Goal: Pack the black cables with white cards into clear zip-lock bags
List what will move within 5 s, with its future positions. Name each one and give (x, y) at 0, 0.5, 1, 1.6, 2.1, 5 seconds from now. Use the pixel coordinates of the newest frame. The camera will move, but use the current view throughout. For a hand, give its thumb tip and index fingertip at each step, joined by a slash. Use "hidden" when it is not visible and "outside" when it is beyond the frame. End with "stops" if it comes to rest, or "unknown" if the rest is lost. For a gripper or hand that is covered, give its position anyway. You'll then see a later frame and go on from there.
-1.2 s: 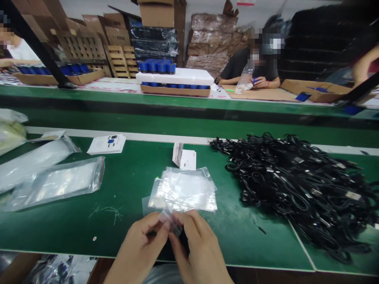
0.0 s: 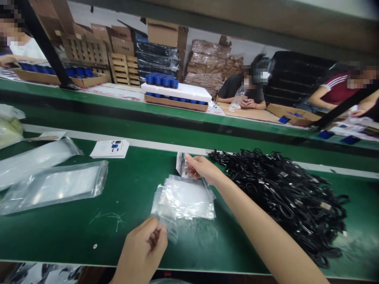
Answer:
clear zip-lock bag: (164, 217) (163, 209) (152, 189) (150, 193) (164, 204) (158, 216)
white printed card: (185, 165) (190, 165) (166, 240) (172, 238) (170, 217) (156, 213)
left hand: (165, 225)/(159, 246) (165, 222)/(163, 238) (152, 201)/(151, 215) (150, 205)/(150, 216) (160, 215)/(159, 235) (171, 227)/(163, 243)
right hand: (184, 157)/(185, 165) (192, 159)/(190, 162) (174, 235)/(166, 240) (185, 239)/(177, 234) (185, 237)/(173, 228) (250, 218)/(259, 222)

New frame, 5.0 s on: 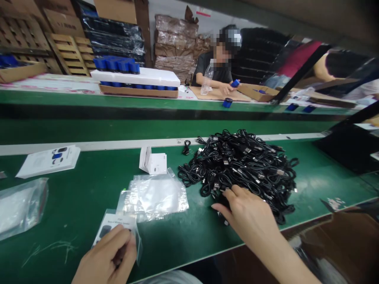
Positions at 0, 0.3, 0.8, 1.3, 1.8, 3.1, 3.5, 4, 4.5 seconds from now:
clear zip-lock bag: (118, 230) (118, 231) (113, 231) (111, 231) (120, 230) (131, 267) (143, 264) (140, 265) (140, 257)
white printed card: (115, 227) (114, 229) (111, 230) (110, 230) (115, 225) (132, 276) (144, 270) (142, 270) (140, 278)
coiled black cable: (224, 202) (219, 207) (167, 220) (147, 238) (144, 241) (125, 266) (137, 274) (135, 274) (135, 264)
coiled black cable: hidden hidden (142, 236) (153, 241) (158, 224) stops
left hand: (135, 238)/(127, 258) (133, 236)/(125, 259) (132, 235)/(128, 253) (131, 235)/(128, 255) (130, 243)/(136, 246) (136, 248)/(132, 264) (126, 243)/(131, 252) (125, 244)/(126, 256) (132, 260)/(143, 243)
right hand: (219, 201)/(226, 203) (213, 204)/(211, 205) (173, 214)/(176, 207) (167, 229)/(173, 223) (159, 245)/(150, 250) (149, 248)/(151, 254) (159, 235)/(160, 248) (156, 234)/(159, 251) (141, 255)/(140, 258)

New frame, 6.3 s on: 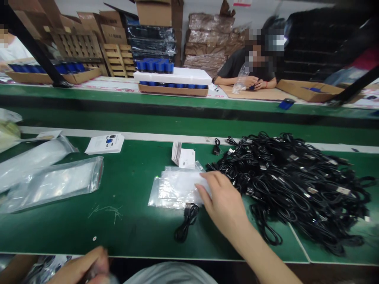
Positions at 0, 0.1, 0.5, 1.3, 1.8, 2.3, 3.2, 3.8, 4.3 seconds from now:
clear zip-lock bag: hidden (186, 185) (189, 183) (184, 186) (168, 192) (169, 194) (157, 195) (155, 185) (149, 193)
right hand: (197, 187)/(198, 181) (201, 179)/(206, 175) (203, 168)/(204, 171) (201, 177)/(202, 178) (178, 209)/(188, 198) (177, 212)/(172, 201) (178, 209)/(171, 213) (169, 151)/(186, 133) (171, 141)/(182, 133)

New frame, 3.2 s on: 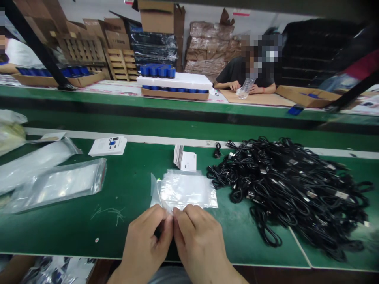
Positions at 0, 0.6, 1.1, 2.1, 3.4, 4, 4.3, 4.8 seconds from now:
clear zip-lock bag: (160, 197) (158, 187) (151, 195) (139, 180) (141, 168) (154, 178) (160, 182) (155, 200)
white printed card: hidden hidden (182, 160) (189, 160) (171, 220) (171, 212) (169, 196) (167, 206)
left hand: (169, 213)/(166, 232) (149, 205)/(152, 215) (148, 209)/(150, 218) (134, 194)/(138, 205) (138, 188)/(139, 199) (157, 200)/(155, 225) (166, 204)/(167, 222) (168, 221)/(175, 223)
right hand: (180, 211)/(173, 215) (171, 154)/(187, 136) (174, 144)/(184, 136) (192, 157)/(192, 163) (172, 225)/(162, 227) (183, 226)/(173, 215) (187, 216)/(175, 207) (184, 212)/(178, 212)

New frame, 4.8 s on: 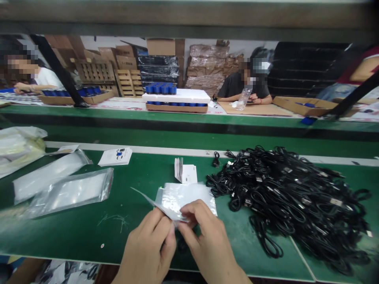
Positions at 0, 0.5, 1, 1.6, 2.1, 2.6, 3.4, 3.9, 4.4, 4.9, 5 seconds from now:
coiled black cable: (191, 216) (191, 216) (191, 216) (195, 234) (180, 230) (166, 224) (163, 236) (169, 239) (172, 242) (181, 242) (181, 244)
clear zip-lock bag: (157, 205) (161, 209) (151, 226) (157, 212) (160, 210) (164, 217) (169, 236) (172, 238) (175, 239) (179, 238) (179, 241)
white printed card: (168, 211) (164, 215) (149, 227) (155, 210) (155, 209) (160, 212) (170, 242) (173, 243) (177, 244) (179, 246) (179, 247)
left hand: (168, 224)/(175, 227) (160, 227)/(158, 248) (159, 250)/(162, 267) (166, 226)/(166, 241) (166, 233)/(170, 239) (167, 238)/(171, 247) (176, 228)/(169, 240) (165, 222)/(164, 234) (170, 222)/(168, 236) (174, 231)/(178, 237) (172, 236)/(176, 237)
right hand: (182, 215)/(177, 216) (174, 233)/(162, 231) (168, 234)/(160, 240) (195, 238)/(190, 235) (180, 239)/(174, 227) (181, 236)/(175, 234) (182, 238)/(182, 229) (192, 223)/(192, 234) (188, 222)/(187, 231) (174, 238)/(179, 248) (175, 241)/(177, 255)

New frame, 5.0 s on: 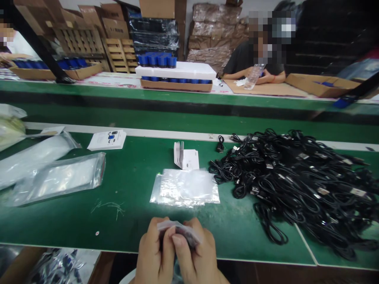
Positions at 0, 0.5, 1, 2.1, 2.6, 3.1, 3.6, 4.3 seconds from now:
coiled black cable: (181, 237) (178, 243) (180, 249) (160, 260) hidden hidden hidden hidden
clear zip-lock bag: (179, 233) (179, 237) (182, 243) (161, 256) hidden hidden hidden hidden
white printed card: (179, 240) (180, 248) (182, 252) (162, 262) hidden hidden hidden hidden
clear zip-lock bag: hidden hidden hidden (187, 188) (182, 193) (159, 233) (168, 251) (160, 217)
left hand: (171, 229)/(175, 228) (170, 220)/(175, 231) (181, 229)/(176, 247) (156, 237)/(148, 254) unknown
right hand: (174, 234)/(177, 246) (188, 221)/(188, 234) (188, 224)/(194, 244) (186, 217)/(181, 213) (199, 202)/(188, 200) (171, 248)/(169, 255) (181, 246)/(175, 232) (172, 246)/(177, 222)

